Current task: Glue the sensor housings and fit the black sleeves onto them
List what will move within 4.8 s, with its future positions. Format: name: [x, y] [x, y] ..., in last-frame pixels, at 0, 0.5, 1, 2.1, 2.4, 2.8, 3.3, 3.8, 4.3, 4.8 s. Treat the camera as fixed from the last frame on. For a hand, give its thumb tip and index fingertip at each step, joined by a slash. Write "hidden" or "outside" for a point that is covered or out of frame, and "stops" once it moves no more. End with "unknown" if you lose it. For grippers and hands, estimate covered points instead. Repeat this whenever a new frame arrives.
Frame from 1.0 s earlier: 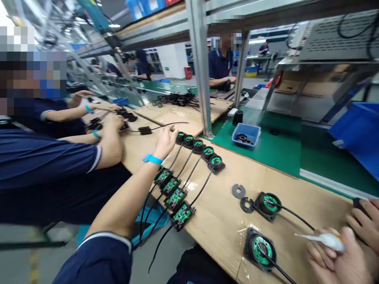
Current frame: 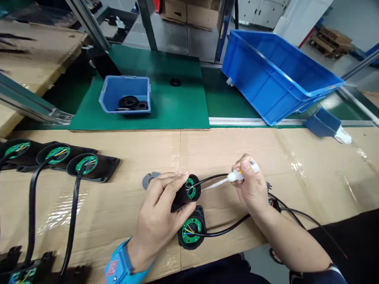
small white glue bottle: [240, 173] [239, 178] [241, 180] [233, 179] [233, 179] [235, 177] [241, 154] [198, 110] [196, 112] [196, 112]
black sensor housing with cable and grey box: [188, 190] [191, 193] [191, 194] [198, 192] [199, 192] [199, 193] [197, 185] stops
black notched ring sleeve: [171, 191] [171, 191] [171, 191] [171, 191] [171, 191] [171, 191] [171, 191] [168, 196] [150, 204] [176, 202]
left hand: [188, 190]/[189, 175] [189, 194]/[194, 178] [192, 195]/[194, 175] [205, 202]/[198, 175] [205, 202]/[198, 176] [205, 204]/[199, 177] [182, 192]/[178, 170] [170, 200]/[166, 200] [145, 198]/[148, 199] [186, 212]/[182, 189]
right hand: [243, 160]/[239, 172] [232, 171]/[233, 177] [232, 176]/[233, 177] [223, 178]/[226, 180] [220, 179]/[225, 181] [223, 176]/[228, 179] [246, 151]/[237, 148] [191, 107]/[194, 107] [237, 188]/[236, 176] [222, 242]/[221, 230]

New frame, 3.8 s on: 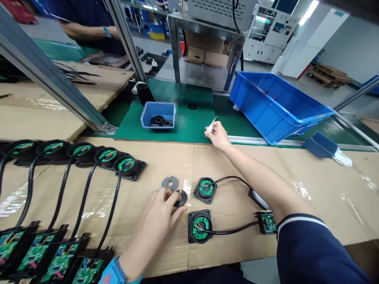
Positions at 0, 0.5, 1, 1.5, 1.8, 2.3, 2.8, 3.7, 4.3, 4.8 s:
black notched ring sleeve: [181, 198] [167, 203] [188, 202] [183, 211] [181, 210] [167, 208] [200, 225] [168, 221] [205, 225] [205, 224]
left hand: [183, 201]/[179, 201] [164, 196]/[165, 198] [196, 211]/[193, 193] [178, 211]/[178, 196] [178, 212]/[183, 201] [171, 213]/[170, 195] [199, 226]/[203, 211] [179, 230]/[171, 205] [206, 246]/[211, 215] [210, 239]/[208, 212]
right hand: [204, 127]/[206, 127] [239, 191]/[239, 181] [226, 239]/[225, 228] [226, 230]/[222, 227] [225, 229]/[218, 228] [221, 222]/[216, 222] [218, 230]/[211, 226] [221, 229]/[220, 231] [221, 229]/[220, 227] [223, 228]/[220, 227]

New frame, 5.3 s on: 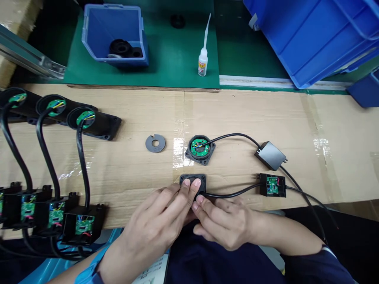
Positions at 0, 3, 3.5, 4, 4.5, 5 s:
black sensor housing with cable and open circuit box: [193, 188] [203, 181] [197, 183] [191, 185] [191, 199] [192, 192]
black notched ring sleeve: [194, 190] hidden hidden [189, 186] [190, 200] [191, 194]
dark grey notched ring sleeve: [155, 143] hidden [280, 139] [316, 153] stops
right hand: [193, 234]/[193, 208] [204, 211]/[193, 201] unknown

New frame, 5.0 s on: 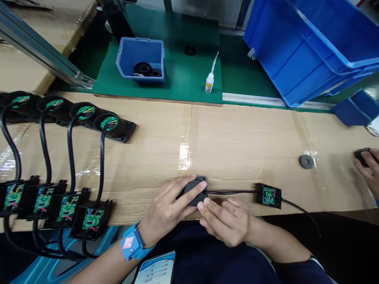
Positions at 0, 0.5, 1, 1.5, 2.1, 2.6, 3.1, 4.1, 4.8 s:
black sensor housing with cable and open circuit box: [195, 191] [197, 190] [196, 190] [198, 189] [200, 193] [209, 209] [219, 242] [211, 264] outside
black notched ring sleeve: [194, 192] [195, 192] [195, 192] [197, 192] [199, 194] [207, 200] [217, 217] [208, 234] outside
left hand: [197, 200]/[203, 184] [195, 199]/[205, 183] [193, 199]/[195, 173] [200, 196]/[204, 181] [204, 194]/[206, 184] [215, 201]/[212, 178] outside/[213, 228] [221, 283]/[211, 248] outside
right hand: [203, 218]/[200, 205] [202, 217]/[199, 204] [207, 215]/[198, 206] [216, 196]/[215, 188] [220, 203]/[221, 201] [214, 213]/[216, 194] [221, 251]/[225, 218] [206, 274]/[214, 236] outside

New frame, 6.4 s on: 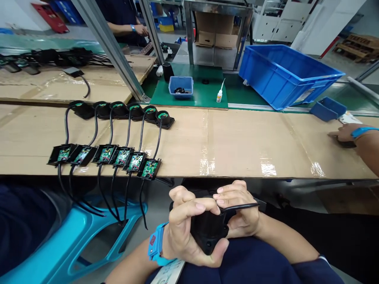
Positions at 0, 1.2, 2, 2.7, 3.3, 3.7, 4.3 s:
black sensor housing with cable and open circuit box: [208, 226] [210, 206] [209, 186] [210, 187] [209, 181] [212, 183] [213, 189]
black notched ring sleeve: [210, 204] [216, 195] [209, 180] [207, 181] [206, 180] [209, 182] [211, 186]
left hand: [221, 232]/[207, 209] [199, 194]/[189, 181] [222, 225]/[207, 183] [214, 197]/[208, 185] [212, 197]/[206, 185] [216, 200]/[211, 187] [219, 206]/[214, 191]
right hand: [216, 238]/[218, 202] [215, 219]/[218, 197] [208, 203]/[214, 180] [207, 204]/[211, 179] [226, 182]/[227, 171] [222, 192]/[218, 179] [218, 205]/[215, 193]

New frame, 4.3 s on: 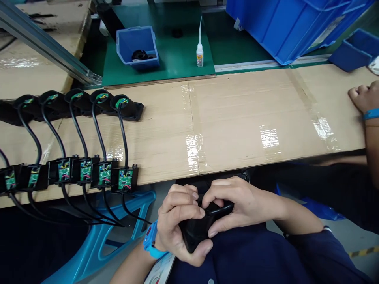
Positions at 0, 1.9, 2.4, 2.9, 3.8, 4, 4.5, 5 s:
black sensor housing with cable and open circuit box: [198, 222] [187, 156] [187, 161] [178, 86] [172, 86] stops
black notched ring sleeve: [200, 202] hidden [187, 158] [175, 79] [167, 78] stops
bunch of three cabled sensor housings: [99, 136] [99, 136] [99, 136] [99, 136] [99, 136] [99, 136] [111, 139] [135, 125]
right hand: [208, 242]/[206, 212] [228, 186]/[238, 169] [269, 170]/[262, 163] [239, 80]/[242, 76] [68, 222]/[80, 203] [69, 212]/[73, 209] [59, 218]/[83, 208] [126, 191]/[133, 192]

